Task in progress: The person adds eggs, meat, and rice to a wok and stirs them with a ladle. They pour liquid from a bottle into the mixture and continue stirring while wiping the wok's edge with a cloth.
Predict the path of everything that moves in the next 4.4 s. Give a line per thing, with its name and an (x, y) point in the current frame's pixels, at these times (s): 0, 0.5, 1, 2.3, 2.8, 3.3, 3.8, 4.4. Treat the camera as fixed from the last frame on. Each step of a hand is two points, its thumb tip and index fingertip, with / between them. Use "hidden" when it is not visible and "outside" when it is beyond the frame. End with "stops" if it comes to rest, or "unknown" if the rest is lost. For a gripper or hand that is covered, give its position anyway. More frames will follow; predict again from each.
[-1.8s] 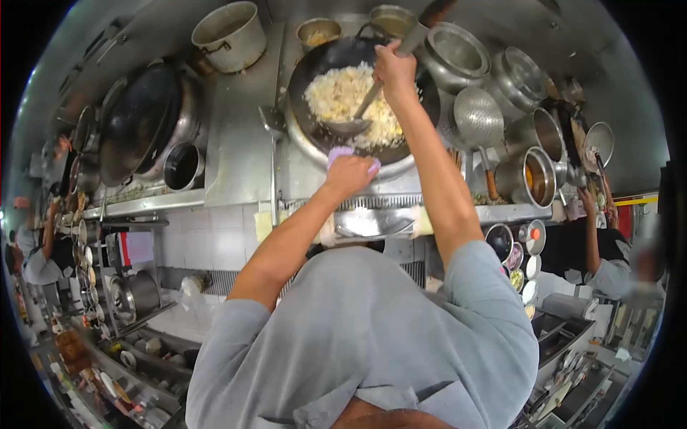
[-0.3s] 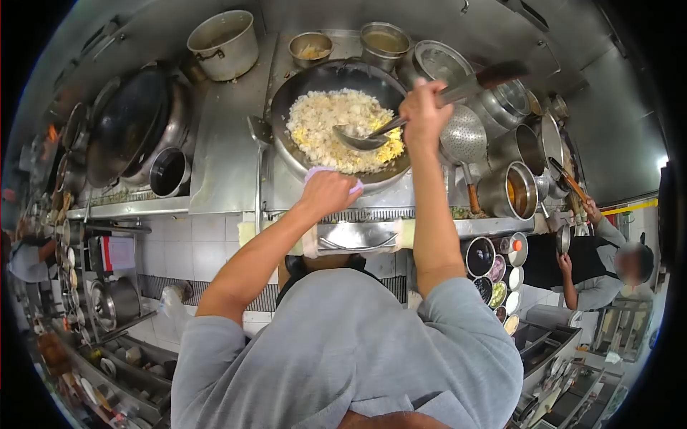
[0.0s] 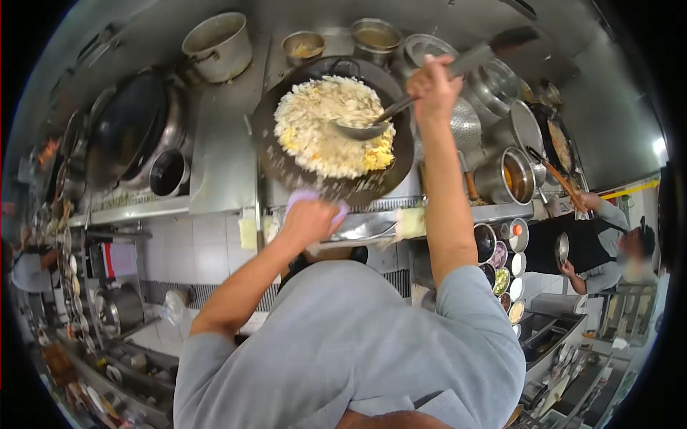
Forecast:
black wok with fried rice: (334, 131) (333, 121) (337, 113) (347, 100) (350, 107) (333, 128) (336, 118) (332, 135)
long metal ladle with wooden handle: (413, 99) (406, 121) (392, 115) (383, 67) (383, 91) (411, 104) (402, 123) (418, 83)
purple cloth: (316, 203) (326, 176) (331, 176) (335, 158) (335, 160) (317, 197) (327, 171) (306, 213)
left hand: (345, 212)/(333, 214) (349, 195)/(339, 195) (353, 192)/(343, 194) (359, 169)/(351, 170) (356, 184)/(343, 187) (345, 211)/(334, 212) (350, 192)/(339, 194) (337, 216)/(326, 216)
right hand: (420, 60)/(431, 77) (407, 87)/(418, 100) (397, 88)/(407, 100) (368, 43)/(375, 48) (384, 78)/(389, 87) (422, 67)/(433, 82) (414, 88)/(423, 101) (425, 54)/(436, 67)

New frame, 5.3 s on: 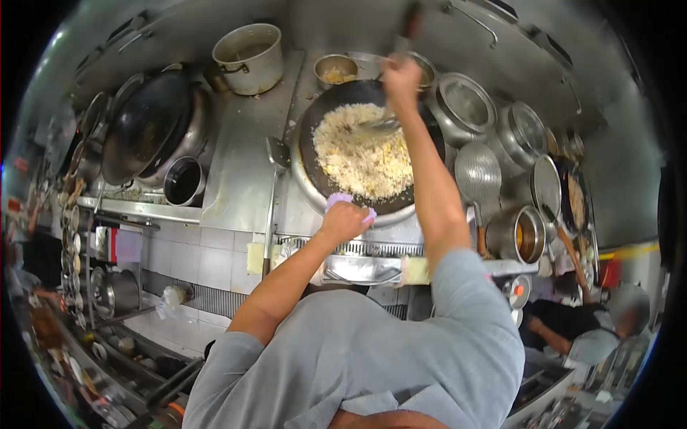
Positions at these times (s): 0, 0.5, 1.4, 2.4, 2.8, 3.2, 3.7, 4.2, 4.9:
black wok with fried rice: (370, 147) (371, 151) (375, 151) (376, 154) (380, 157) (376, 149) (360, 165) (355, 166) (357, 173)
long metal ladle with wooden handle: (394, 86) (436, 162) (384, 123) (394, 135) (392, 94) (440, 119) (435, 172) (407, 185) (434, 194)
purple cloth: (349, 204) (351, 204) (352, 205) (354, 206) (359, 211) (355, 206) (343, 218) (340, 225) (335, 225)
left hand: (371, 220)/(361, 219) (373, 222)/(363, 220) (376, 219)/(367, 217) (376, 223)/(369, 218) (383, 224)/(372, 221) (378, 221)/(369, 217) (369, 237)/(358, 234) (358, 248)/(347, 247) (358, 250)/(346, 249)
right hand: (379, 70)/(382, 76) (438, 135)/(444, 146) (372, 101)/(375, 105) (385, 116)/(391, 126) (378, 75)/(381, 79) (426, 97)/(428, 104) (437, 136)/(442, 151) (420, 158)/(425, 172) (455, 159)/(460, 176)

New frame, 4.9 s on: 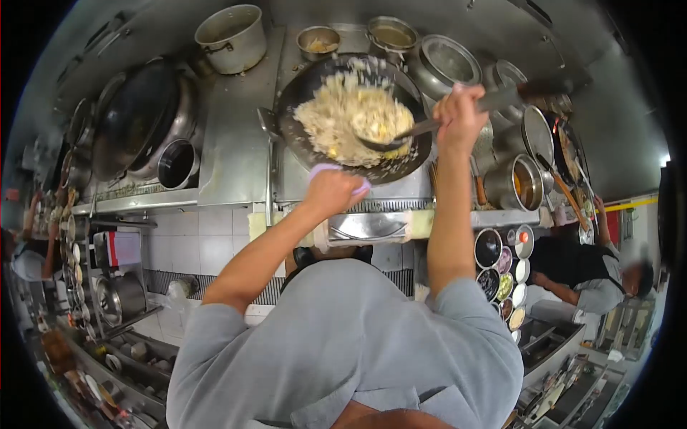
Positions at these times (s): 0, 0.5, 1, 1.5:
black wok with fried rice: (353, 120) (353, 114) (357, 104) (360, 101)
long metal ladle with wooden handle: (432, 124) (408, 117) (393, 78) (359, 51)
purple cloth: (337, 174) (348, 168) (343, 157) (346, 157)
left hand: (363, 196)/(350, 197) (370, 184)/(360, 184) (366, 171)/(357, 171) (367, 172)/(360, 172)
right hand: (447, 90)/(454, 105) (425, 78)/(432, 91) (389, 53)/(397, 60) (350, 32)/(356, 37)

